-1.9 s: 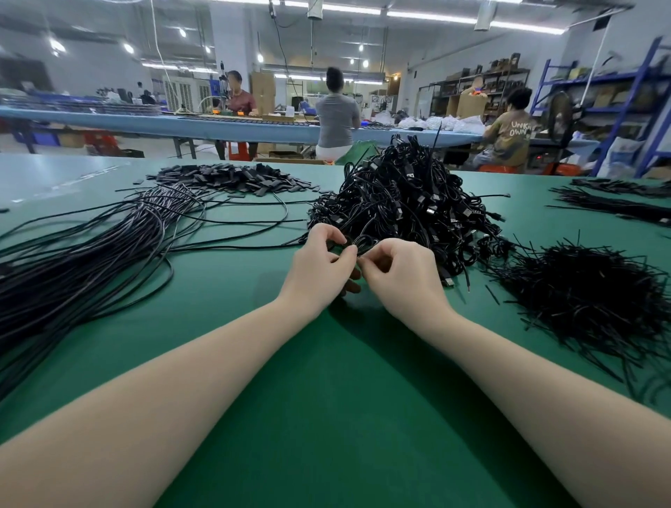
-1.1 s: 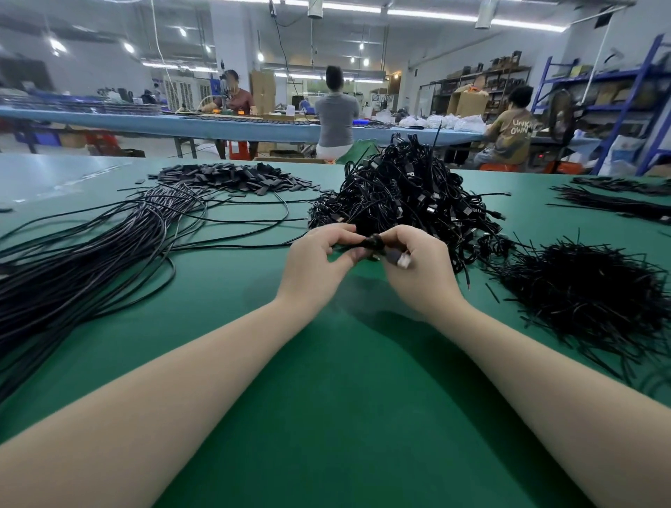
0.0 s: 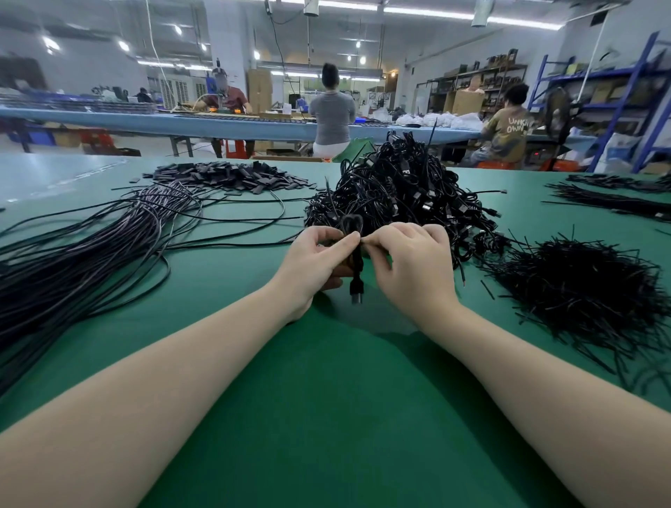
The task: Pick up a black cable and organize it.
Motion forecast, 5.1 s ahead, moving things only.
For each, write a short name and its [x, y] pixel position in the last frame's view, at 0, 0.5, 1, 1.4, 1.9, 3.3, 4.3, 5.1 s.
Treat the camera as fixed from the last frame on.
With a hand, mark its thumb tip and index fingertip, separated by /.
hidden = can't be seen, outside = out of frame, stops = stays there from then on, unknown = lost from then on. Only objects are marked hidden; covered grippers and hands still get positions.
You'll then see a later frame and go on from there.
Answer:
black USB cable: [356, 258] [360, 255] [352, 248] [360, 254] [338, 256] [351, 263] [329, 158] hidden
left hand: [357, 231]/[345, 233] [361, 254]/[364, 228] [351, 234]/[339, 226] [361, 258]/[368, 232] [347, 232]/[336, 233] [348, 241]/[343, 259] [334, 225]/[351, 270] [321, 270]/[321, 262]
right hand: [374, 239]/[371, 243] [374, 241]/[366, 238] [372, 237]/[368, 239] [376, 242]/[370, 239] [368, 238]/[359, 242] [367, 233]/[363, 242] [355, 150]/[344, 132] [349, 281]/[341, 279]

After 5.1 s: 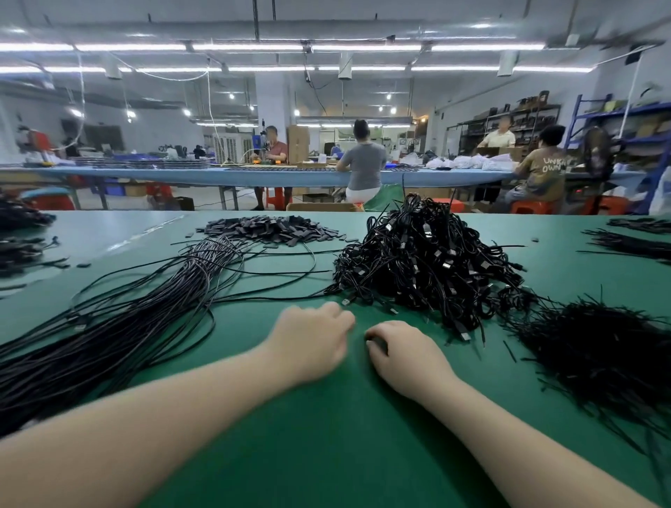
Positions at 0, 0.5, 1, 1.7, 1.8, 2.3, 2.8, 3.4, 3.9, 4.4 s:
black USB cable: hidden [102, 321] [280, 193] [386, 286] [374, 274] [324, 293] [356, 273] [341, 293] [330, 248] [351, 263]
left hand: [344, 327]/[344, 319] [100, 334]/[76, 333] [302, 186]/[297, 192] [349, 298]/[343, 289] [320, 263]/[315, 257] [300, 215]/[298, 228] [346, 248]/[366, 264] [358, 276]/[360, 304] [328, 199]/[341, 226] [347, 227]/[374, 239]
right hand: [370, 338]/[363, 335] [368, 335]/[360, 331] [369, 325]/[376, 284] [437, 297]/[426, 292] [407, 293]/[398, 296] [347, 328]/[344, 339] [363, 304]/[351, 297] [375, 282]/[384, 308] [368, 297]/[374, 325] [360, 278]/[354, 291]

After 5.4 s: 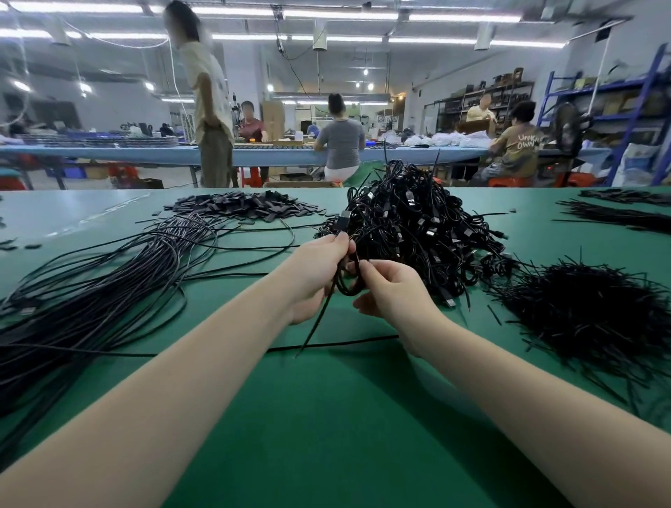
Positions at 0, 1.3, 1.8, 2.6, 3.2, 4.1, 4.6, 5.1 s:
black USB cable: [347, 272] [362, 282] [333, 274] [341, 271] [341, 277] [395, 294] [347, 259] [357, 270]
black twist tie: hidden hidden hidden hidden [346, 282] [383, 286] [353, 271] [363, 265]
left hand: [346, 233]/[356, 249] [334, 281]/[340, 282] [337, 276]/[326, 299] [341, 279]/[325, 304] [349, 280]/[330, 296] [391, 300]/[373, 303] [350, 267]/[345, 288] [356, 259]/[365, 292]
right hand: [359, 260]/[346, 272] [354, 286]/[371, 296] [516, 263]/[524, 233] [566, 236]/[569, 243] [344, 274]/[343, 272] [383, 275]/[388, 284] [356, 273]/[352, 274] [370, 267]/[367, 269]

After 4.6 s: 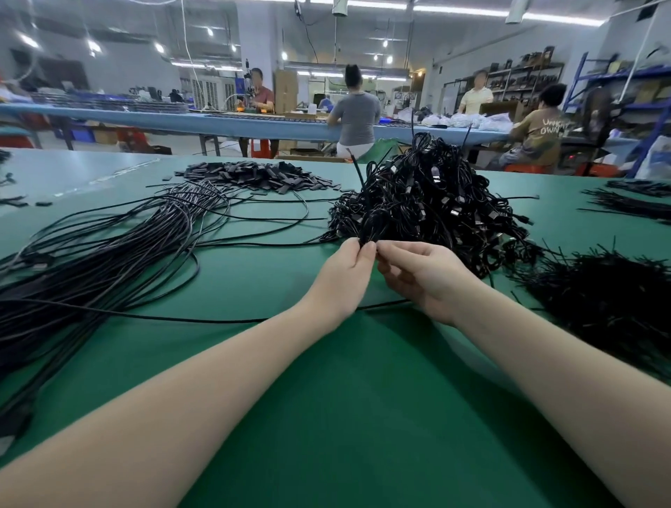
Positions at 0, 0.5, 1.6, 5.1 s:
black USB cable: [368, 233] [379, 244] [394, 236] hidden
black USB cable: [199, 320] [199, 320] [199, 320] [347, 253]
black twist tie: [374, 245] [385, 240] [392, 234] hidden
left hand: [370, 241]/[364, 263] [379, 233]/[387, 267] [381, 220]/[381, 253] [263, 137]/[261, 157]
right hand: [377, 247]/[373, 248] [393, 243]/[389, 244] [407, 227]/[401, 229] [593, 302]/[590, 300]

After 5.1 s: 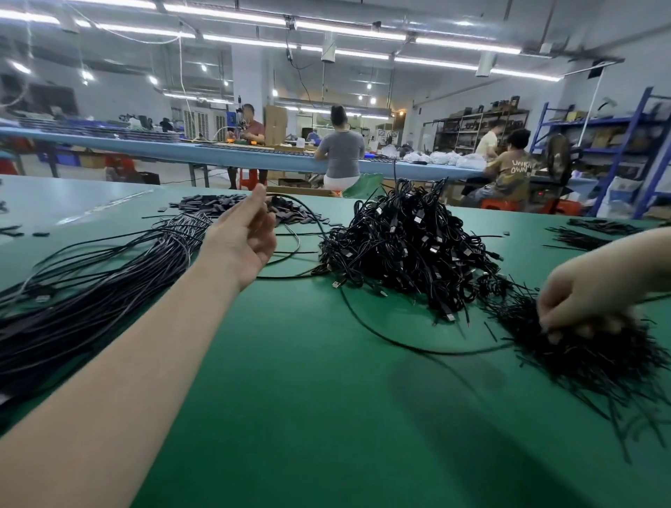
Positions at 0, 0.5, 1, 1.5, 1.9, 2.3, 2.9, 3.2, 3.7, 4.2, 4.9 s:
black USB cable: [341, 288] [292, 217] [285, 231] [294, 219] [322, 214] [334, 267] [331, 260] [341, 287] [337, 288] [355, 310] [339, 281]
left hand: [270, 188]/[266, 203] [291, 172]/[313, 188] [319, 180]/[330, 231] [291, 139]/[334, 131] [314, 171]/[361, 189] [358, 225]/[376, 272] [339, 211]/[349, 222] [343, 250]/[357, 265] [360, 275]/[373, 276] [343, 309]/[351, 297] [333, 289]/[319, 311]
right hand: [548, 332]/[547, 330] [308, 219]/[301, 244] [340, 256]/[366, 280] [323, 291]/[326, 322] [344, 212]/[340, 234] [375, 213]/[392, 246] [347, 246]/[341, 256] [344, 264]/[336, 282] [349, 297]/[342, 301] [359, 311]/[363, 319] [566, 268]/[613, 291]

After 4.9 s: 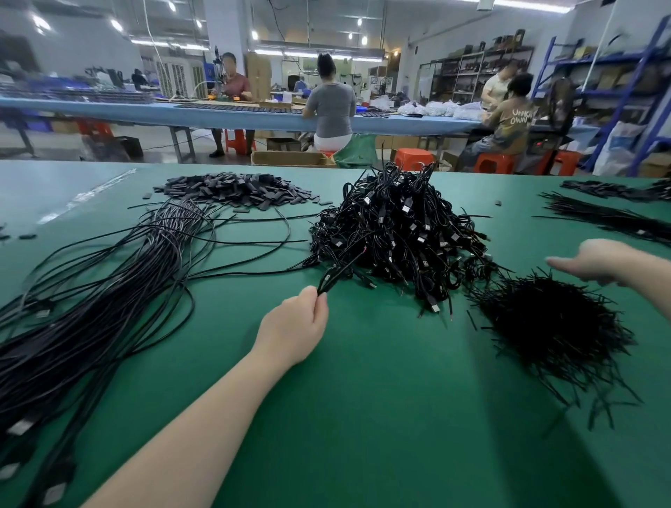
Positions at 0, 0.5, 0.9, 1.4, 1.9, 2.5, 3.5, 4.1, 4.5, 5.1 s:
black USB cable: [329, 280] [326, 279] [324, 278] [345, 285] [384, 325] [329, 270] [336, 301] [335, 305] [337, 289] [341, 305]
black twist tie: hidden hidden [546, 270] [368, 304] [375, 316] [334, 292] [341, 290] stops
left hand: [322, 292]/[310, 314] [321, 292]/[307, 316] [320, 290]/[304, 313] [349, 298]/[330, 319] [366, 330]/[349, 330] [325, 280]/[326, 279] [335, 276]/[345, 313] [325, 286]/[348, 285] [345, 295]/[347, 283] [343, 306]/[345, 276]
right hand: [548, 258]/[591, 280] [534, 277]/[557, 282] [551, 264]/[571, 272] [380, 285]/[396, 289] [368, 302]/[374, 305] [337, 291]/[335, 296] [350, 293]/[351, 297] [352, 298]/[349, 297] [352, 294]/[346, 293] [356, 291]/[352, 288]

